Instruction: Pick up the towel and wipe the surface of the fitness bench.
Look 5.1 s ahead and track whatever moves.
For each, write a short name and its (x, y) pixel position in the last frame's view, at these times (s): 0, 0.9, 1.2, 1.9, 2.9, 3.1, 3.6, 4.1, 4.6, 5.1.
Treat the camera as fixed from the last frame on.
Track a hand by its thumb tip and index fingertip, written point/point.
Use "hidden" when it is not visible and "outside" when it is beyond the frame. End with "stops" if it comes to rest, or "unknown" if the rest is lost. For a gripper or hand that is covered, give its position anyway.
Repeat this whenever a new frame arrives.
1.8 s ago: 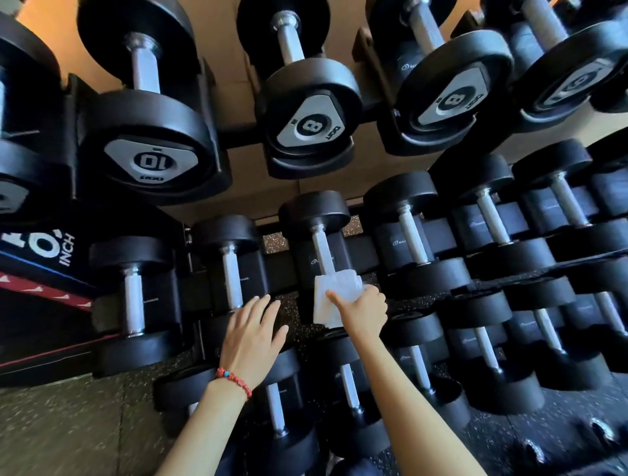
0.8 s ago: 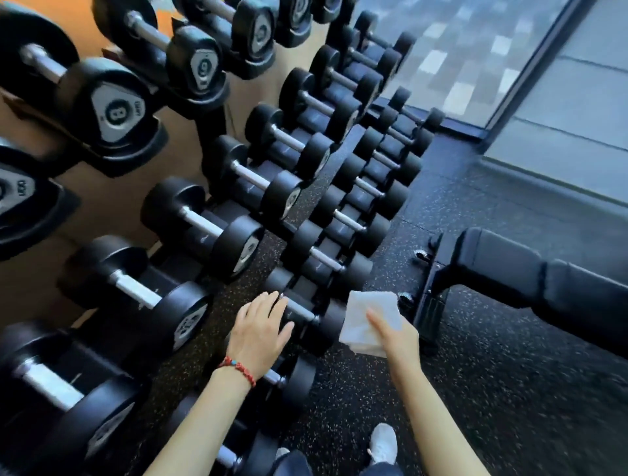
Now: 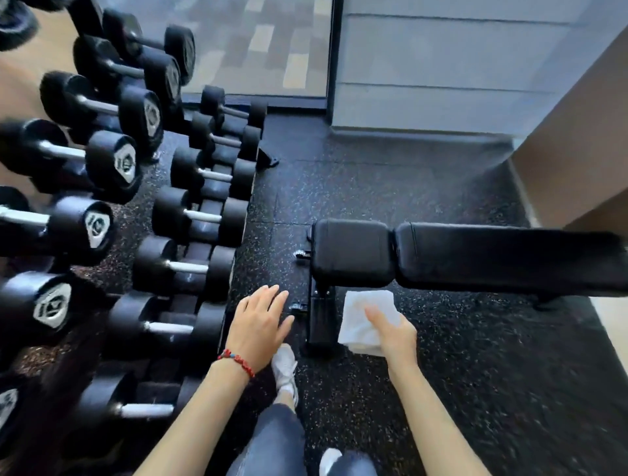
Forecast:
white folded towel: (369, 321) (355, 256) (351, 256) (345, 250) (361, 222) (345, 221) (353, 248) (353, 266) (389, 256) (391, 254)
left hand: (290, 316)/(281, 302) (320, 246)/(314, 241) (323, 251)/(320, 243) (322, 255)/(321, 245) (328, 249)/(326, 236) (328, 248)/(326, 236) (332, 252)/(331, 241) (332, 254)/(332, 243) (354, 253)/(351, 241) (362, 250)/(357, 239)
right hand: (365, 308)/(370, 310) (354, 250)/(365, 246) (351, 252)/(358, 243) (340, 248)/(352, 244) (355, 218)/(364, 216) (338, 220)/(346, 219) (348, 244)/(358, 243) (348, 261)/(357, 262) (382, 248)/(393, 251) (383, 250)/(393, 249)

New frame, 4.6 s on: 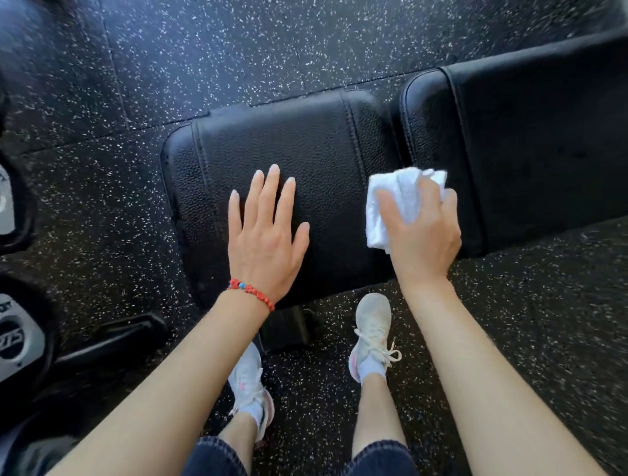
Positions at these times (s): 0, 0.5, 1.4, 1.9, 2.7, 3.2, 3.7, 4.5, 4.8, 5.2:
white folded towel: (402, 208) (408, 203) (471, 191) (524, 207) (510, 115) (575, 67) (607, 107) (568, 195) outside outside
left hand: (299, 218)/(284, 180) (321, 205)/(301, 169) (362, 189)/(342, 152) (456, 199)/(440, 162) (454, 182)/(432, 147) (468, 157)/(444, 123) (475, 164)/(454, 129) (499, 169)/(481, 133) (550, 141)/(528, 107) (545, 143)/(525, 109)
right hand: (378, 188)/(410, 182) (383, 192)/(410, 180) (450, 178)/(475, 172) (503, 195)/(524, 187) (490, 103)/(510, 93) (562, 55)/(580, 45) (593, 97)/(607, 89) (550, 190)/(574, 179) outside (617, 70)/outside

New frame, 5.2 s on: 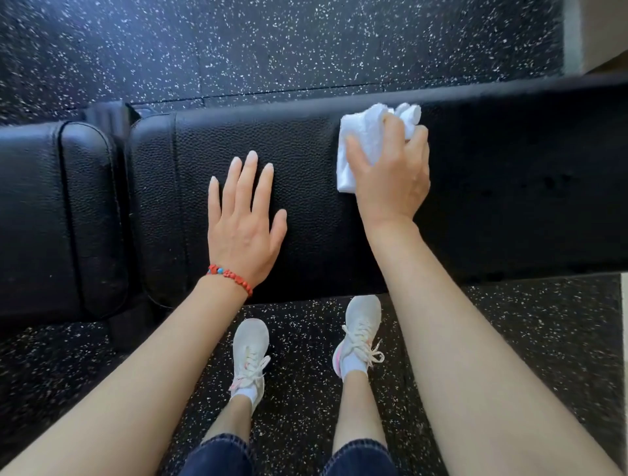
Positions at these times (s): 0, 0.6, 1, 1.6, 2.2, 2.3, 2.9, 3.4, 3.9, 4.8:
white folded towel: (375, 147) (435, 139) (463, 252) (488, 217) (562, 89) (550, 97) (548, 154) (563, 200) (616, 240) (620, 150)
left hand: (278, 205)/(263, 165) (351, 200)/(338, 160) (368, 196)/(352, 156) (393, 188)/(380, 149) (426, 160)/(415, 117) (426, 161)/(415, 119) (437, 191)/(427, 149) (436, 198)/(425, 158) (452, 227)/(439, 190) (526, 181)/(515, 140)
right hand: (352, 138)/(382, 130) (413, 131)/(446, 124) (443, 239)/(476, 242) (465, 203)/(498, 200) (544, 66)/(564, 75) (529, 77)/(555, 80) (529, 138)/(550, 137) (542, 189)/(563, 183) (595, 226)/(619, 221) (602, 137)/(622, 131)

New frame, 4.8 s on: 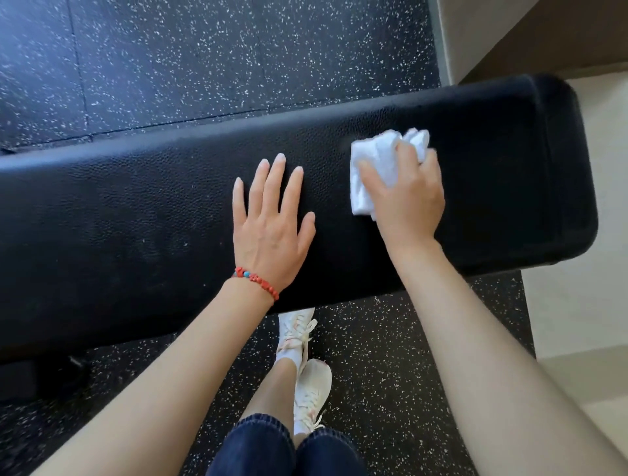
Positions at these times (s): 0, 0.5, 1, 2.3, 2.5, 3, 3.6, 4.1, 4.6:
white folded towel: (386, 172) (450, 117) (503, 103) (441, 233) (487, 234) (578, 217) (581, 167) (580, 150) outside
left hand: (304, 208)/(289, 169) (324, 186)/(312, 146) (381, 195)/(367, 156) (377, 227)/(360, 191) (380, 227)/(362, 191) (476, 205)/(457, 171) (475, 196)/(460, 160) (482, 197)/(459, 163) (583, 234)/(537, 193)
right hand: (361, 162)/(389, 153) (432, 99)/(460, 99) (487, 85)/(515, 85) (428, 226)/(444, 216) (475, 229)/(491, 219) (563, 203)/(575, 199) (555, 160)/(577, 149) (562, 139)/(579, 138) outside

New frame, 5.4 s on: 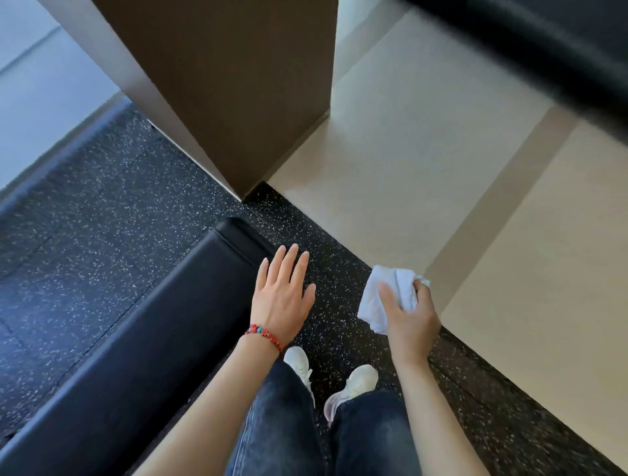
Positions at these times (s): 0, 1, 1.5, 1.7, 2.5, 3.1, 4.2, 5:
white folded towel: (390, 297) outside outside outside outside outside outside outside
left hand: (310, 283)/(301, 259) outside outside outside outside outside outside outside
right hand: (383, 283)/(400, 280) outside outside outside outside outside outside outside

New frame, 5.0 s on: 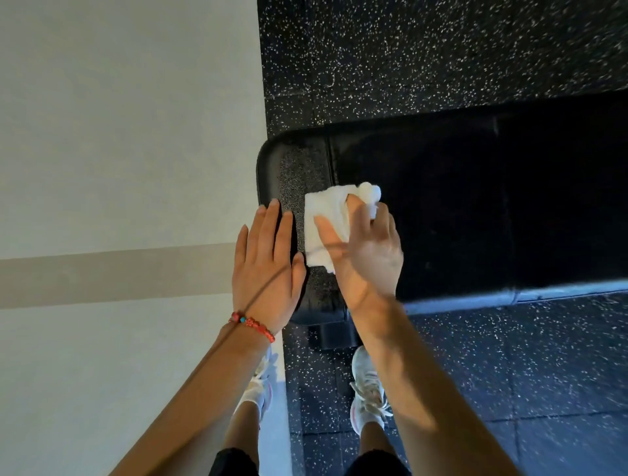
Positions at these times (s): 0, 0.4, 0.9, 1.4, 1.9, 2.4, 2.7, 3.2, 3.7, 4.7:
white folded towel: (339, 226) (387, 191) (435, 268) (442, 250) (432, 217) (376, 173) (397, 143) (481, 144) (546, 231) (588, 216)
left hand: (294, 248)/(281, 211) (330, 249)/(315, 214) (353, 253)/(334, 217) (358, 251)/(337, 213) (344, 222)/(322, 186) (344, 224)/(322, 187) (345, 224)/(322, 188) (370, 215)/(349, 180) (455, 211)/(430, 174) (490, 228)/(461, 196)
right hand: (322, 210)/(352, 201) (371, 178)/(393, 170) (423, 252)/(451, 238) (428, 236)/(453, 227) (420, 203)/(450, 192) (362, 161)/(380, 155) (383, 128)/(410, 113) (465, 130)/(493, 118) (526, 218)/(553, 209) (573, 205)/(597, 191)

